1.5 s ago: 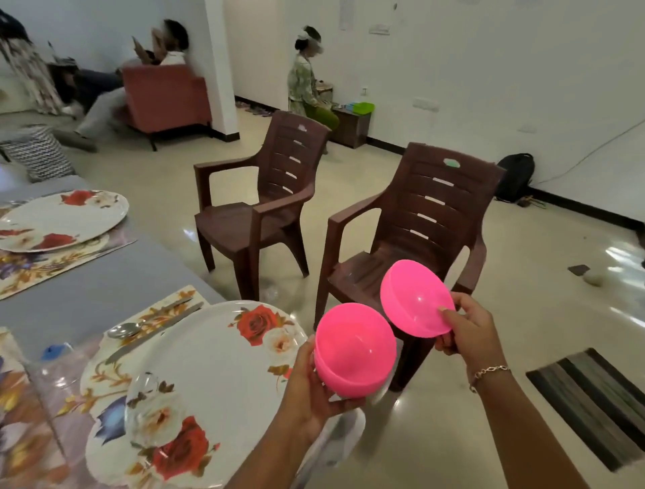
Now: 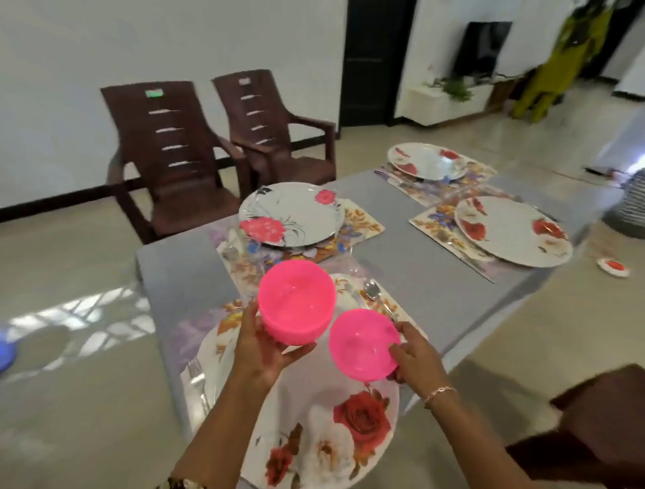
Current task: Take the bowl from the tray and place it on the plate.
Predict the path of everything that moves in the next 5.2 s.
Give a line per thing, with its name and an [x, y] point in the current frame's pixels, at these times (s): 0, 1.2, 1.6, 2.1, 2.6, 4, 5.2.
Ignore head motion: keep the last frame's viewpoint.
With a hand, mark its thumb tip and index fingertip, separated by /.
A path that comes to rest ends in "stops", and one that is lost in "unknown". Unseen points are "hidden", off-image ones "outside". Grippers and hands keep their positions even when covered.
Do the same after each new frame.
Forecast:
pink plastic bowl: [364, 345] [318, 312] stops
pink plastic bowl: [296, 296] [436, 274] [506, 227] [510, 204] stops
pink plastic bowl: [296, 305] [434, 283] [479, 246] [475, 200] [511, 184] [562, 134] [412, 94]
pink plastic bowl: [296, 313] [435, 289] [480, 252] [476, 203] [512, 187] [557, 141] [415, 108]
left hand: [263, 299]/[287, 299] [411, 270]/[420, 282] [467, 232]/[472, 241] [461, 190]/[463, 197] [499, 173]/[498, 182] [550, 135]/[550, 138] [412, 104]/[408, 107]
right hand: [393, 346]/[385, 329] [461, 265]/[452, 258] [531, 232]/[520, 225] [530, 209]/[526, 207] [526, 191]/[528, 199] [572, 130]/[566, 128] [412, 90]/[410, 87]

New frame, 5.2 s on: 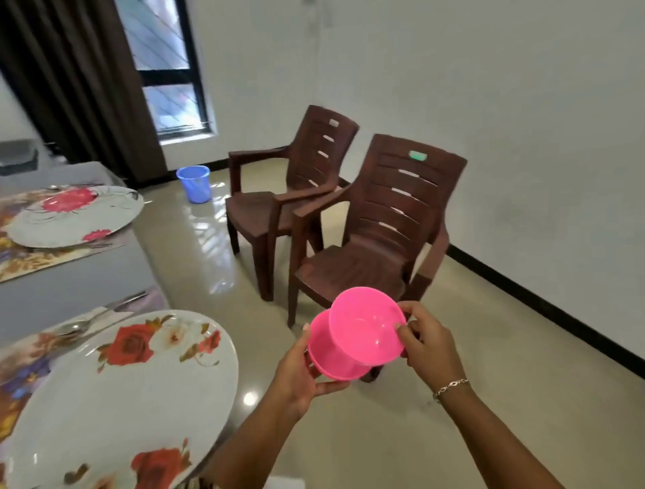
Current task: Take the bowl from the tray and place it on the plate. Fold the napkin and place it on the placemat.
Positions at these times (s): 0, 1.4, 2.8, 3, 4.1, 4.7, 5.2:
pink plastic bowl: [367, 326] [79, 295] hidden hidden hidden hidden hidden
pink plastic bowl: [331, 351] [19, 380] [63, 149] [43, 154] hidden hidden hidden
left hand: [314, 327]/[326, 329] outside [25, 191]/[37, 193] [10, 194]/[15, 198] [36, 117]/[41, 117] outside outside
right hand: [399, 326]/[390, 312] [100, 335]/[80, 339] [82, 183]/[67, 185] [66, 189]/[51, 193] [82, 123]/[82, 126] [31, 118]/[32, 117] outside

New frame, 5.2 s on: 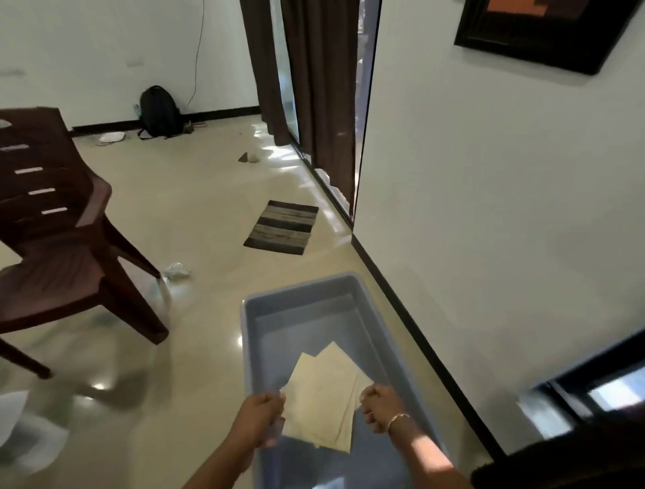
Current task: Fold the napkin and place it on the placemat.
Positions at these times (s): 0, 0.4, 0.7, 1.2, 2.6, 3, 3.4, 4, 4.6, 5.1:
beige paper napkin: [326, 391] [326, 391] [322, 390] [323, 371] outside outside hidden hidden hidden hidden
left hand: [283, 396]/[285, 408] [294, 376]/[296, 388] [289, 391]/[290, 404] [280, 409]/[283, 419] outside unknown
right hand: [369, 403]/[365, 404] [360, 367]/[354, 361] [341, 376]/[344, 365] [348, 356]/[346, 354] outside outside outside unknown

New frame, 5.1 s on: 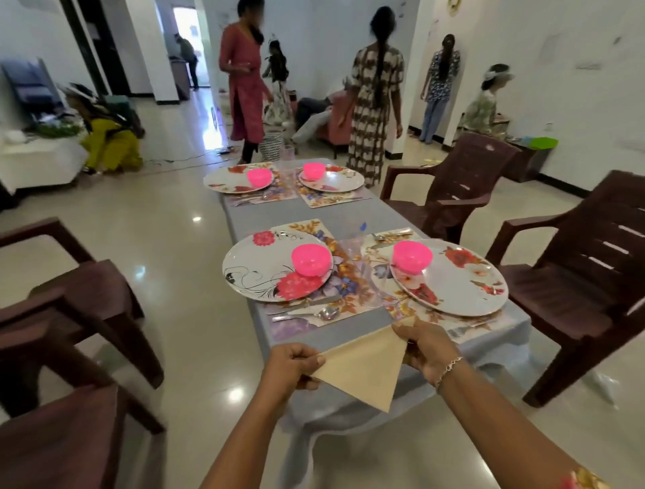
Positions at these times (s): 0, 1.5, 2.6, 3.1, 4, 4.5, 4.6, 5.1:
beige paper napkin: [368, 365] [327, 349] stops
beige paper napkin: outside outside outside outside outside [368, 466] [342, 451] [279, 309]
left hand: [320, 361]/[322, 362] [432, 416]/[423, 414] outside outside outside outside outside [173, 317]/[169, 324]
right hand: [391, 330]/[395, 327] [492, 458]/[492, 444] outside outside outside outside [366, 467]/[369, 459] [309, 267]/[297, 264]

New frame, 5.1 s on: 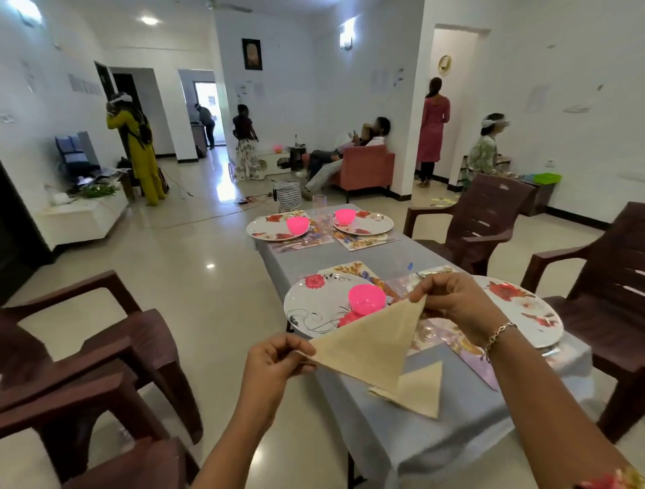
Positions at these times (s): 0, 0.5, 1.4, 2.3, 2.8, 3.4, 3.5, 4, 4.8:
beige paper napkin: [373, 345] [297, 260] [242, 221] [289, 227] [297, 230] [298, 227] [298, 225] [302, 232] hidden
left hand: [299, 354]/[311, 358] [269, 280]/[266, 286] [250, 233]/[248, 233] [284, 252]/[280, 248] [293, 255]/[290, 251] [295, 253]/[294, 251] [297, 253]/[290, 253] [342, 295]/[345, 299] outside
right hand: [416, 303]/[410, 301] [326, 246]/[320, 240] [255, 225]/[257, 225] [313, 242]/[311, 237] [310, 251]/[317, 248] [301, 250]/[314, 253] [303, 252]/[313, 251] [339, 323]/[349, 308] outside

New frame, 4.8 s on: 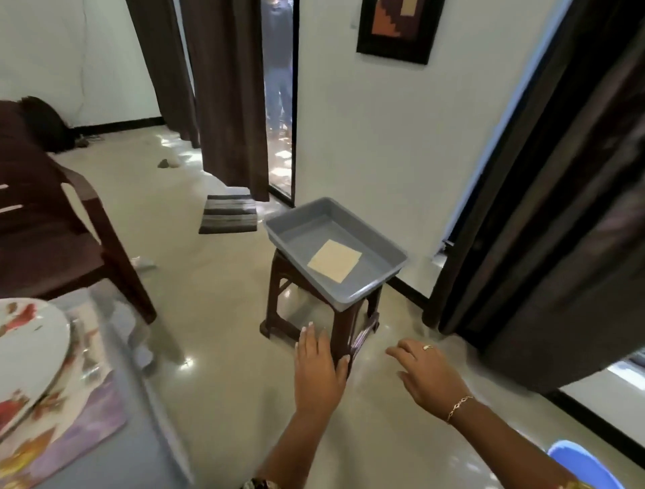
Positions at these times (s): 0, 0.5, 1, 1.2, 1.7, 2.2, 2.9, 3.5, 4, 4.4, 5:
beige paper napkin: [335, 260] [335, 260] [335, 260] [337, 259] [335, 259] [323, 208] [198, 185] [128, 159] [90, 138] [2, 147] outside
left hand: [348, 371]/[329, 350] [356, 263]/[337, 246] [341, 246]/[321, 238] [337, 253]/[317, 245] [336, 253]/[316, 252] [315, 237]/[300, 238] [188, 198]/[195, 208] [93, 168]/[93, 165] [38, 129]/[48, 130] outside outside
right hand: [403, 397]/[389, 359] [390, 266]/[381, 259] [370, 252]/[369, 252] [362, 254]/[363, 255] [357, 251]/[356, 253] [328, 209]/[327, 209] [192, 159]/[186, 156] [151, 135]/[148, 128] [104, 100]/[99, 99] [12, 108]/[7, 100] outside

